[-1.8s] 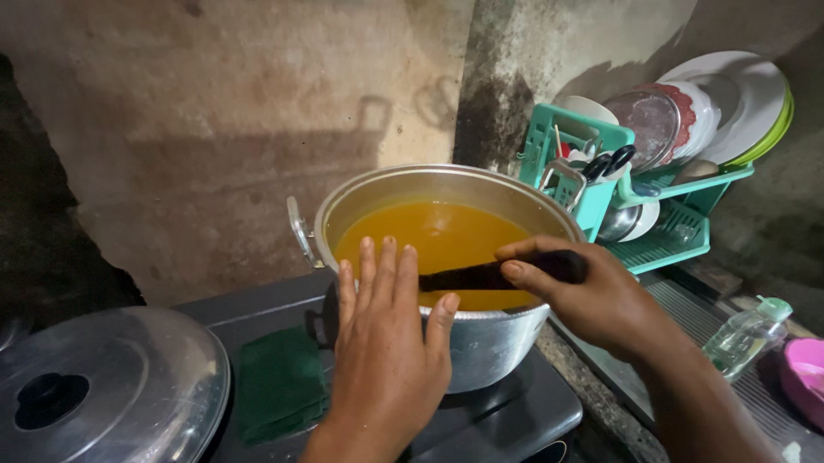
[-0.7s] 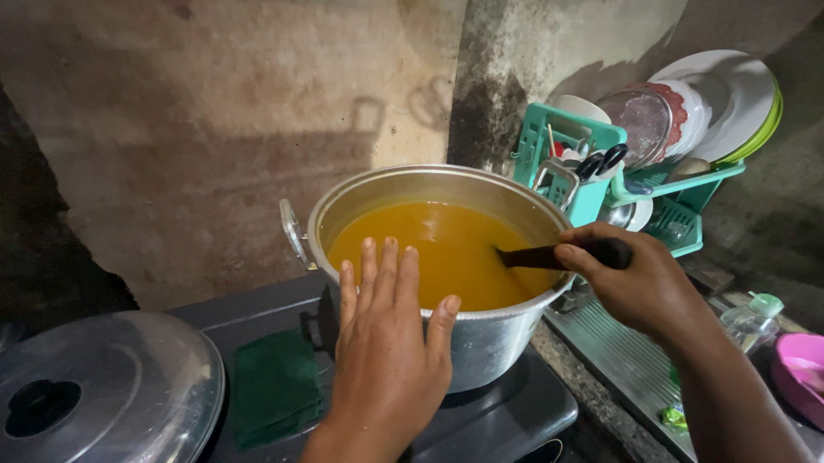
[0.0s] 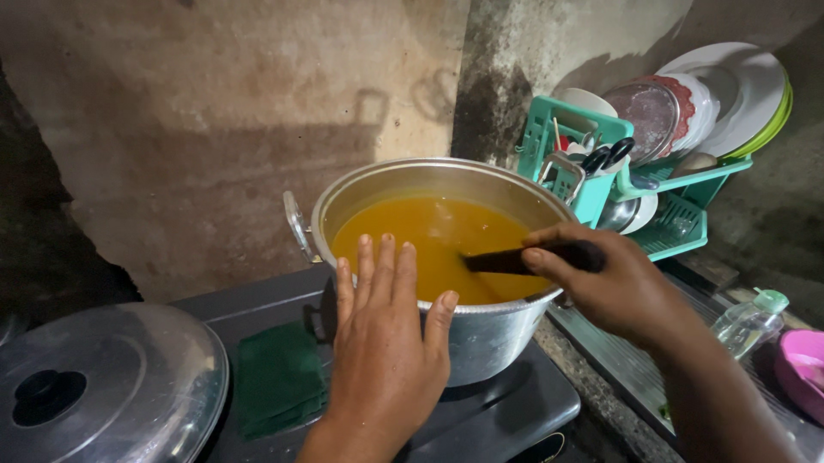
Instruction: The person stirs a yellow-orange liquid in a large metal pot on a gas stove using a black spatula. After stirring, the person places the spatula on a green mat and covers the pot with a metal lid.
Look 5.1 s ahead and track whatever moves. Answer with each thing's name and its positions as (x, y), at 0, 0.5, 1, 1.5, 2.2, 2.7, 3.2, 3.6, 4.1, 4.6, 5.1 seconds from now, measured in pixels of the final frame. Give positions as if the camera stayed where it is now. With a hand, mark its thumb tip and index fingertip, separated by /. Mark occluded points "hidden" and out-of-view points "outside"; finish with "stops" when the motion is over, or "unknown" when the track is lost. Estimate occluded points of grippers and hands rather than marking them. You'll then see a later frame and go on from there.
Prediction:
black spatula: (506, 262) (470, 276) (463, 283) (483, 277) (535, 254) (542, 251) (514, 261) (481, 273) (473, 283) (456, 266) (392, 228)
left hand: (449, 296)/(402, 245) (448, 297)/(401, 251) (450, 297)/(402, 246) (450, 295)/(403, 244) (449, 296)/(403, 244) (449, 297)/(403, 245) (454, 297)/(408, 246) (455, 297)/(408, 246) (476, 326)/(463, 236) (459, 289)/(430, 211) (411, 211)/(394, 218)
right hand: (526, 257)/(530, 249) (491, 270)/(490, 262) (491, 277)/(479, 267) (513, 264)/(507, 257) (562, 244)/(559, 236) (566, 244)/(565, 240) (537, 252)/(535, 242) (505, 264)/(500, 256) (479, 256)/(457, 258) (446, 294)/(459, 237) (428, 298)/(411, 270)

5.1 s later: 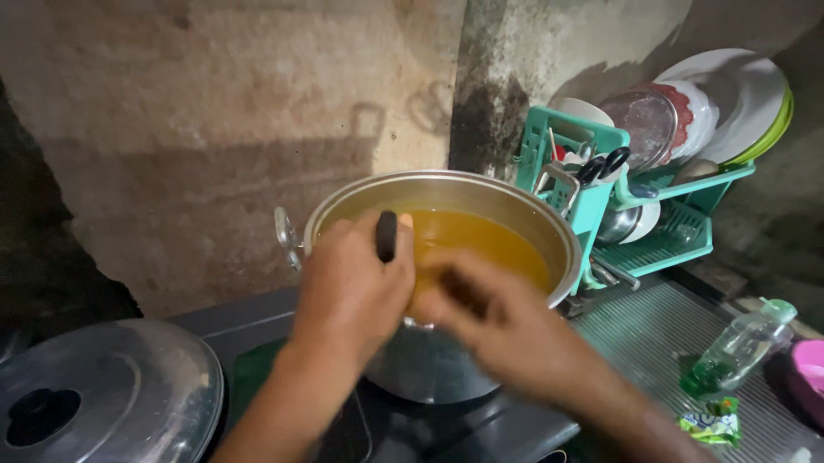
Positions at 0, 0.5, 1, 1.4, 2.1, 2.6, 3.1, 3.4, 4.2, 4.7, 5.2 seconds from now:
black spatula: (386, 238) (455, 251) (467, 251) (427, 249) (386, 232) (424, 239) (460, 250) (471, 255) (409, 258) (362, 246) (355, 239)
left hand: (405, 221)/(389, 228) (466, 260)/(450, 247) (488, 242)/(469, 256) (446, 238)/(431, 249) (400, 221)/(387, 218) (440, 225)/(430, 240) (482, 236)/(464, 253) (496, 243)/(487, 260) (433, 249)/(419, 268) (380, 239)/(362, 247) (376, 227)/(359, 248)
right hand: (421, 306)/(406, 279) (482, 241)/(475, 214) (595, 248)/(646, 185) (552, 274)/(598, 206) (554, 275)/(595, 213) (556, 274)/(588, 212) (560, 272)/(582, 212) (562, 271)/(585, 213) (547, 270)/(569, 208) (541, 272)/(563, 207) (538, 272)/(556, 208)

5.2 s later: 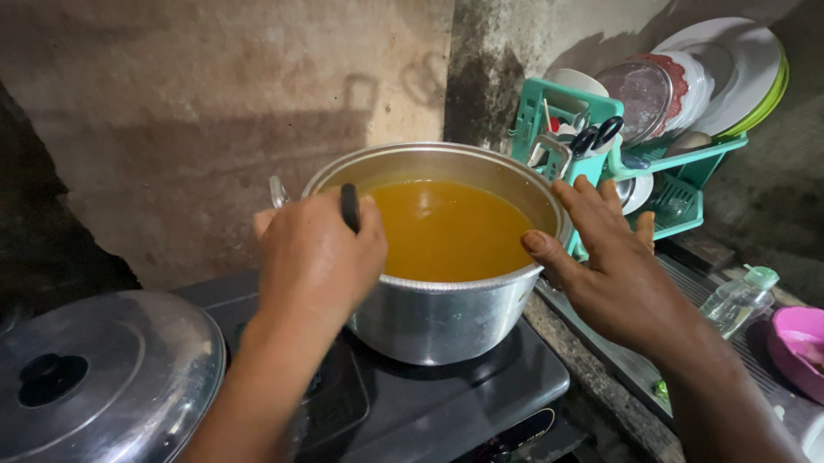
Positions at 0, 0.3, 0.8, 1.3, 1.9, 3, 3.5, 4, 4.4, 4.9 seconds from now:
black spatula: (350, 210) (362, 203) (413, 223) (438, 239) (413, 233) (376, 213) (436, 207) (469, 212) (450, 214) (399, 224)
left hand: (370, 197)/(354, 219) (385, 198)/(375, 220) (438, 210)/(419, 239) (468, 221)/(457, 240) (439, 217)/(425, 238) (388, 199)/(377, 212) (451, 199)/(441, 213) (490, 201)/(478, 225) (475, 202)/(457, 225) (422, 212)/(413, 228)

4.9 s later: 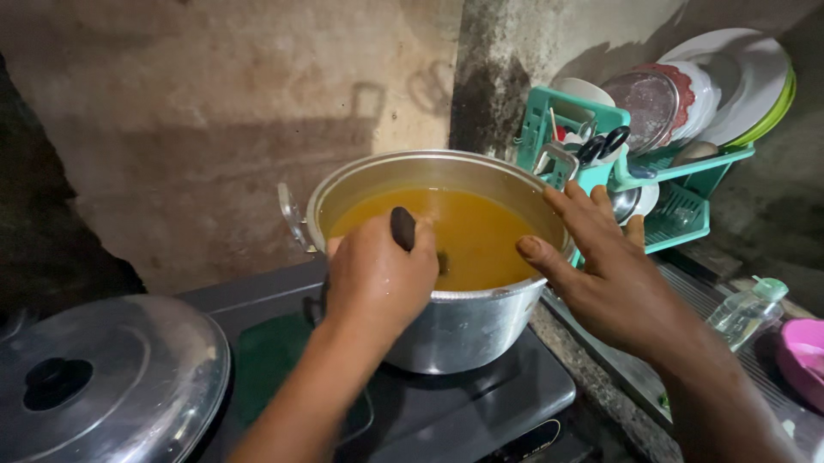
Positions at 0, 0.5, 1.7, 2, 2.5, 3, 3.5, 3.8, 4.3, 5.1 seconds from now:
black spatula: (404, 231) (361, 228) (389, 235) (412, 241) (436, 248) (399, 240) (355, 231) (350, 226) (359, 231) (447, 226)
left hand: (427, 220)/(418, 236) (380, 217)/(371, 241) (415, 222)/(402, 240) (441, 230)/(425, 252) (469, 235)/(455, 260) (428, 226)/(411, 254) (381, 218)/(364, 243) (372, 219)/(359, 236) (376, 218)/(364, 235) (467, 216)/(448, 228)

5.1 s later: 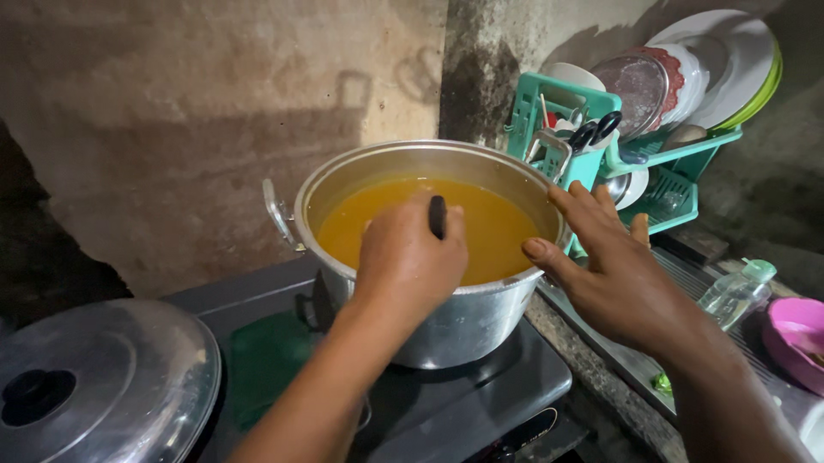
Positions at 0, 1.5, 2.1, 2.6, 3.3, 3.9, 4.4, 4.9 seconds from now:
black spatula: (438, 219) (401, 224) (342, 222) (350, 224) (433, 253) (447, 247) (401, 243) (329, 227)
left hand: (458, 208)/(439, 220) (423, 215)/(416, 219) (358, 214)/(352, 227) (369, 218)/(358, 232) (459, 243)/(442, 253) (478, 234)/(473, 250) (428, 232)/(413, 243) (356, 219)/(344, 242)

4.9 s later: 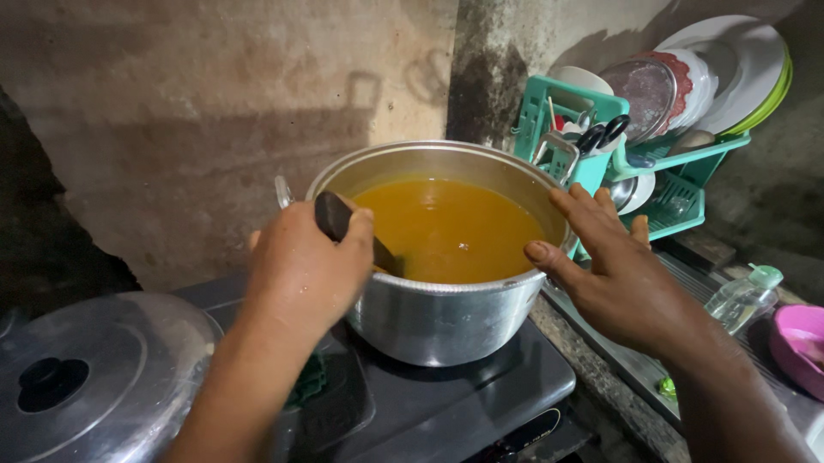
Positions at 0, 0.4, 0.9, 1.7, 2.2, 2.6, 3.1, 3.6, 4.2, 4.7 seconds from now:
black spatula: (337, 221) (335, 220) (341, 216) (448, 220) (475, 216) (448, 219) (376, 209) (347, 203) (378, 188) (452, 190)
left hand: (364, 214)/(351, 237) (356, 215)/(338, 227) (362, 204)/(348, 220) (470, 212)/(452, 223) (501, 207)/(484, 226) (471, 208)/(459, 221) (394, 197)/(385, 210) (364, 195)/(358, 208) (391, 180)/(382, 197) (464, 183)/(457, 202)
right hand: (537, 252)/(548, 184) (533, 251)/(550, 183) (525, 250)/(545, 183) (538, 252)/(553, 184) (540, 249)/(558, 185) (543, 247)/(560, 186) (538, 250)/(556, 184) (545, 253)/(556, 184) (541, 252)/(558, 185) (550, 252)/(566, 190)

